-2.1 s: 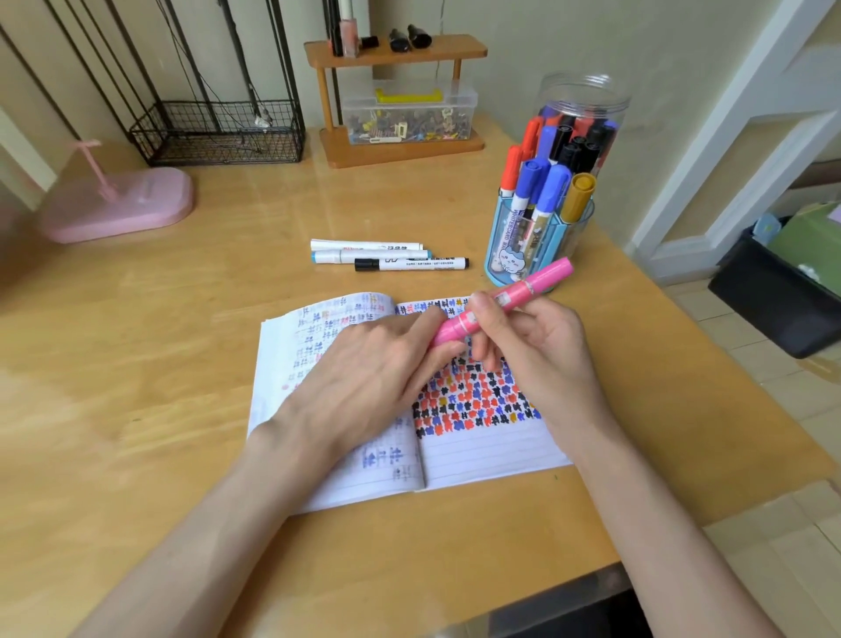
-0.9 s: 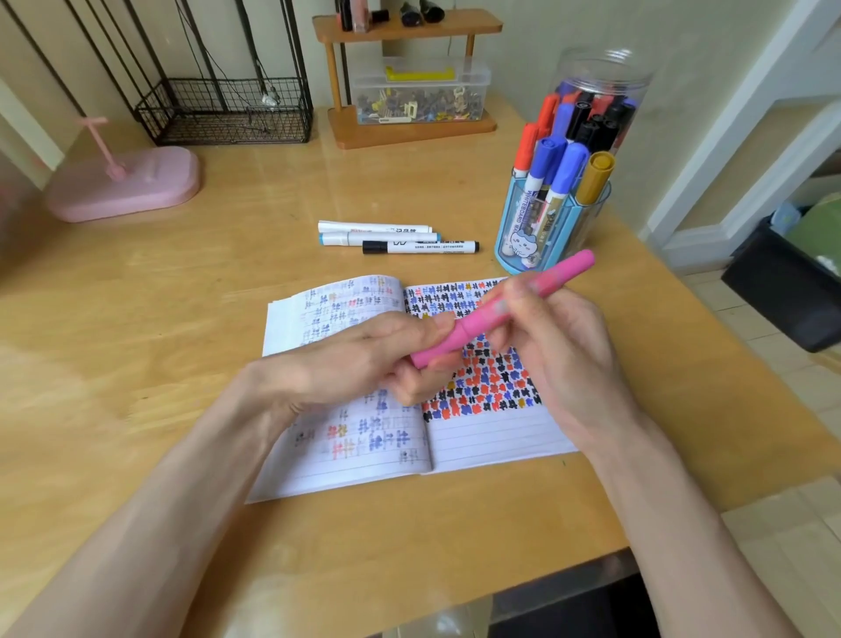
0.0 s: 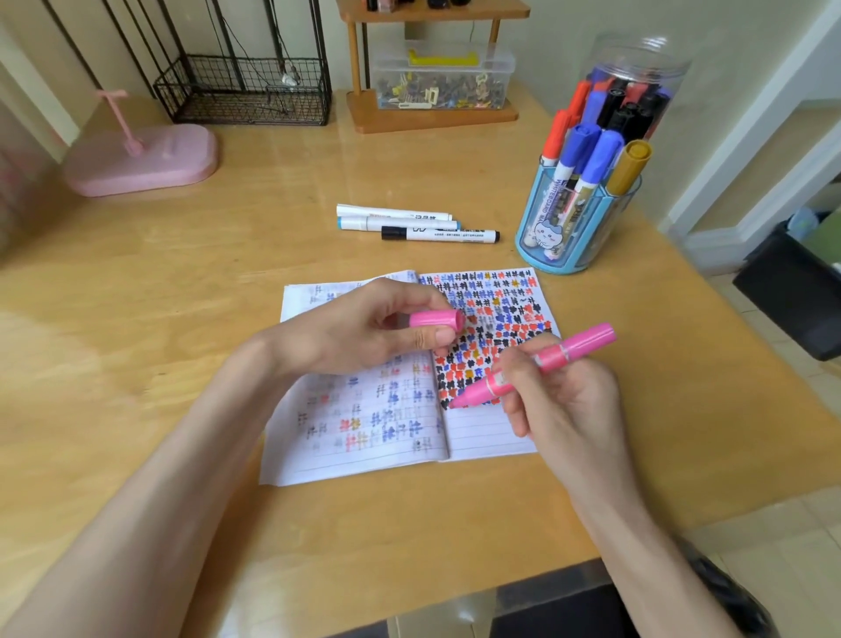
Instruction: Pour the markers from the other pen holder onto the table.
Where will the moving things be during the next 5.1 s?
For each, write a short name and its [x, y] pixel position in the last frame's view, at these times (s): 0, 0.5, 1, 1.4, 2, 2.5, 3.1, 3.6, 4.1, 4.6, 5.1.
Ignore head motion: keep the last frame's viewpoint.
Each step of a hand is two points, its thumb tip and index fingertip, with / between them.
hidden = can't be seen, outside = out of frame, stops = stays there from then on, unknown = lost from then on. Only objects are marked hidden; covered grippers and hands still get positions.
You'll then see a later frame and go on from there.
pink marker: [534, 364] [526, 370] [526, 379] [530, 382] [556, 370] [517, 307] [519, 294] [514, 292] [522, 292] [764, 393] outside
left hand: [450, 334]/[449, 340] [453, 332]/[452, 339] [452, 337]/[453, 339] [453, 336]/[451, 340] [448, 349]/[461, 337] [455, 329]/[463, 324] [467, 314]/[466, 324] [470, 316]/[475, 301] [493, 295]/[496, 277] [623, 395]/[646, 387] [746, 426]/[753, 416]
right hand: [504, 350]/[504, 381] [493, 360]/[499, 387] [485, 386]/[489, 387] [487, 385]/[490, 393] [524, 361]/[520, 374] [501, 304]/[498, 305] [497, 296]/[490, 297] [543, 279]/[532, 274] [561, 340]/[562, 307] [816, 381]/[810, 366] outside

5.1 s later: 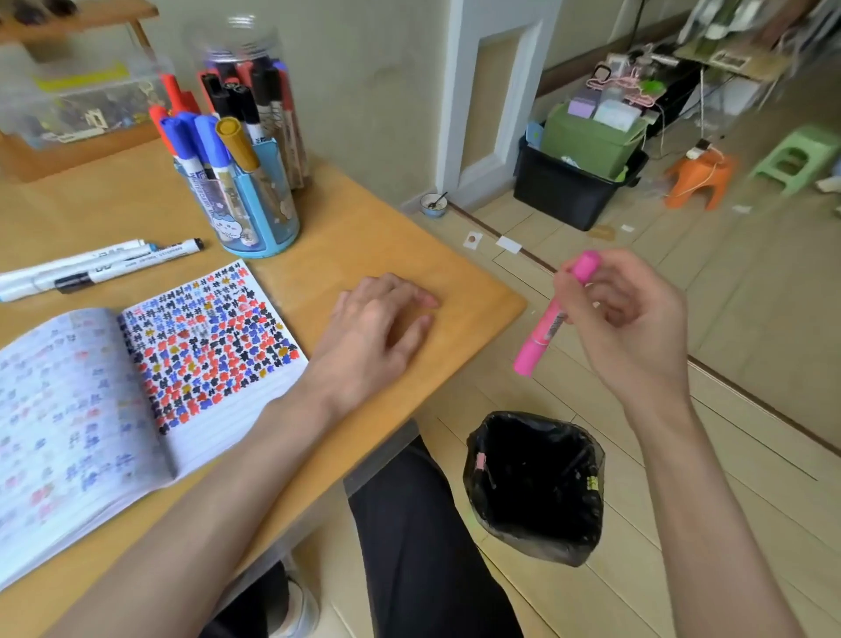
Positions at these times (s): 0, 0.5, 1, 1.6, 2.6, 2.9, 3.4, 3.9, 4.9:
pink marker: [556, 314] [562, 421] hidden hidden hidden hidden hidden hidden hidden
whiteboard marker with black cap: [129, 266] [129, 266] [129, 266] [129, 266] [197, 262] [211, 282] [290, 205] [261, 314] [232, 350]
left hand: [427, 317]/[435, 306] [423, 319]/[434, 311] [262, 295]/[280, 288] [44, 312]/[57, 281] [120, 323]/[113, 317] [119, 341]/[148, 355] outside/[47, 373] [134, 380]/[129, 369] [136, 409]/[125, 393]
right hand: [559, 279]/[568, 281] [569, 383]/[575, 369] [392, 300]/[389, 290] [170, 336]/[165, 326] [101, 293]/[145, 331] [126, 314]/[148, 352] [206, 215]/[199, 248] [192, 359]/[191, 366] [158, 397]/[182, 412]

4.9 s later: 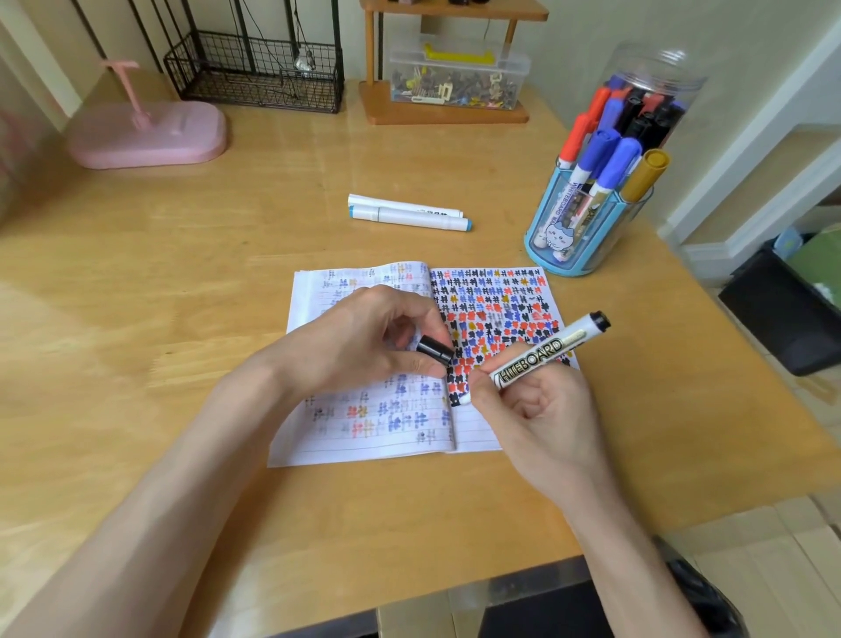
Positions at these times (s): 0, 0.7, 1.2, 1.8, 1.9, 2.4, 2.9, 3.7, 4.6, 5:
whiteboard marker with black cap: [532, 359] [533, 360] [582, 332] [568, 314] [560, 315] [540, 316] [543, 307] [526, 112] [652, 132] [643, 161]
left hand: [444, 370]/[443, 351] [444, 370]/[444, 350] [457, 339]/[455, 339] [454, 335]/[451, 315] [456, 334]/[453, 316] [474, 320]/[469, 303] [484, 312]/[485, 298] [497, 74]/[489, 68] [667, 98]/[668, 66] [668, 116]/[660, 92]
right hand: [478, 374]/[483, 396] [477, 375]/[477, 387] [525, 330]/[525, 332] [540, 300]/[532, 310] [532, 302]/[527, 311] [519, 314]/[507, 316] [525, 301]/[509, 312] [578, 285]/[599, 257] [564, 286]/[584, 259] [561, 289]/[578, 260]

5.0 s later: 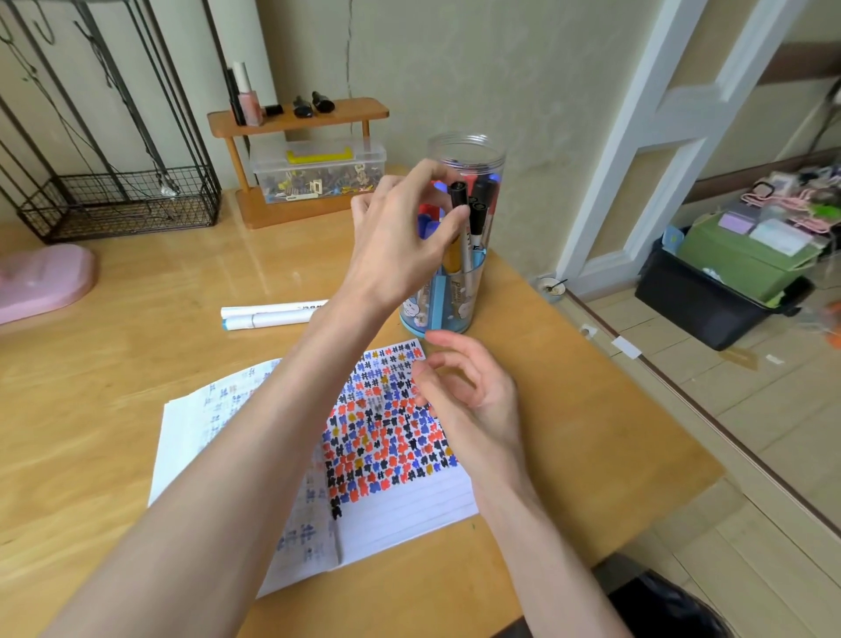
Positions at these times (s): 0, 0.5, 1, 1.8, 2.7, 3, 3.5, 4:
whiteboard marker with black cap: [461, 237] [439, 234] stops
white marker with light blue ends: [273, 318] [273, 318] [273, 318] [352, 325] [409, 386] [411, 388] [399, 385] [397, 391]
left hand: [461, 202]/[452, 183] [405, 198]/[408, 183] [264, 316]/[269, 289] [333, 344]/[330, 333] [358, 415]/[342, 444] [348, 424]/[341, 461] [353, 419]/[338, 449] [355, 429]/[332, 460]
right hand: [412, 368]/[424, 337] [410, 371]/[422, 340] [409, 377]/[417, 346] [391, 375]/[396, 360] [384, 384]/[379, 404] [382, 389]/[377, 411] [367, 381]/[371, 411] [369, 382]/[372, 422]

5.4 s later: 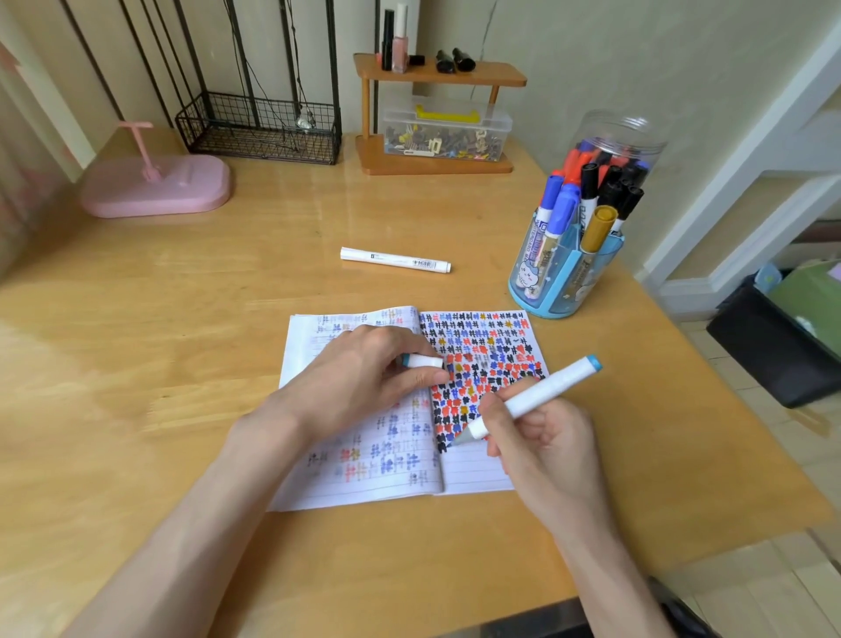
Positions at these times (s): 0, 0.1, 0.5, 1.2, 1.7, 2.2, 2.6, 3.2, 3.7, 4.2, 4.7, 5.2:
white marker with light blue ends: [528, 400] [525, 400] [526, 400] [531, 396] [580, 389] [550, 382] [556, 384] [573, 372] [825, 483] outside hidden hidden
left hand: [448, 373]/[435, 374] [449, 374]/[436, 375] [451, 369]/[434, 374] [441, 346]/[446, 343] [458, 378]/[464, 366] [478, 373]/[482, 366] [480, 374]/[485, 368] [508, 374]/[508, 363] [685, 473]/[709, 459] [755, 498]/[789, 514] [721, 461]/[760, 478] [491, 328]/[516, 332]
right hand: [485, 399]/[490, 424] [481, 402]/[488, 426] [480, 400]/[488, 421] [493, 394]/[495, 416] [539, 369]/[530, 371] [524, 373]/[519, 377] [530, 377]/[521, 375] [620, 366]/[588, 360] outside outside [804, 506]/[803, 495] [510, 376]/[513, 355]

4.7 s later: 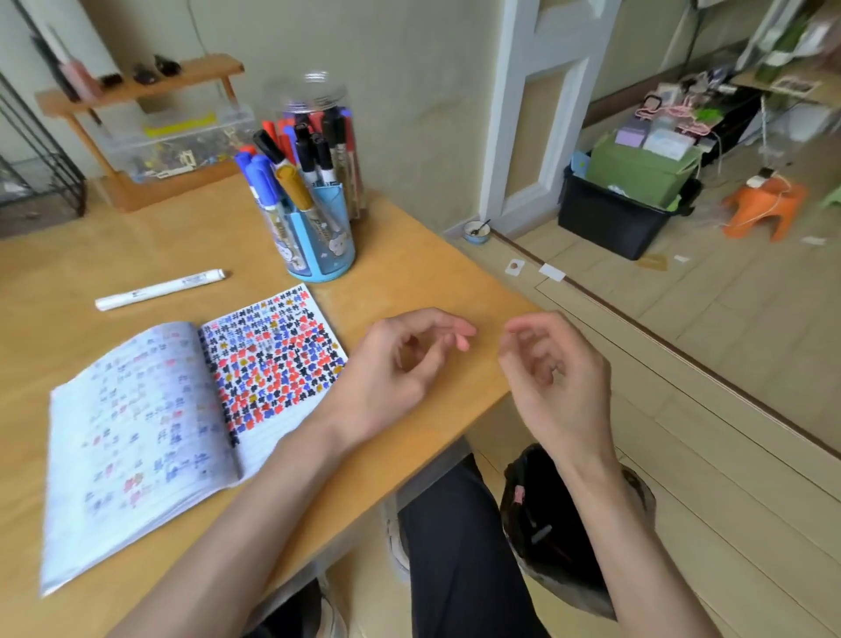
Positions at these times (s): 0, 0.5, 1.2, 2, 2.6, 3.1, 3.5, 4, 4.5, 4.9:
slim all-white marker: [160, 289] [160, 289] [160, 289] [125, 333] [224, 340] [249, 348] [245, 339] [234, 337] [235, 343] [320, 287]
left hand: [448, 336]/[473, 336] [219, 316]/[244, 309] [150, 288]/[152, 270] [89, 362]/[99, 354] [157, 400]/[171, 383] [212, 396]/[205, 397] [185, 387]/[184, 419] [180, 394]/[192, 403] [172, 392]/[171, 421] [149, 392]/[144, 428]
right hand: [505, 342]/[507, 333] [251, 350]/[243, 330] [214, 351]/[208, 328] [176, 358]/[191, 328] [227, 332]/[231, 344] [221, 343]/[227, 354] [219, 337]/[224, 365] [198, 346]/[200, 359] [195, 351]/[200, 376] [293, 291]/[290, 315]

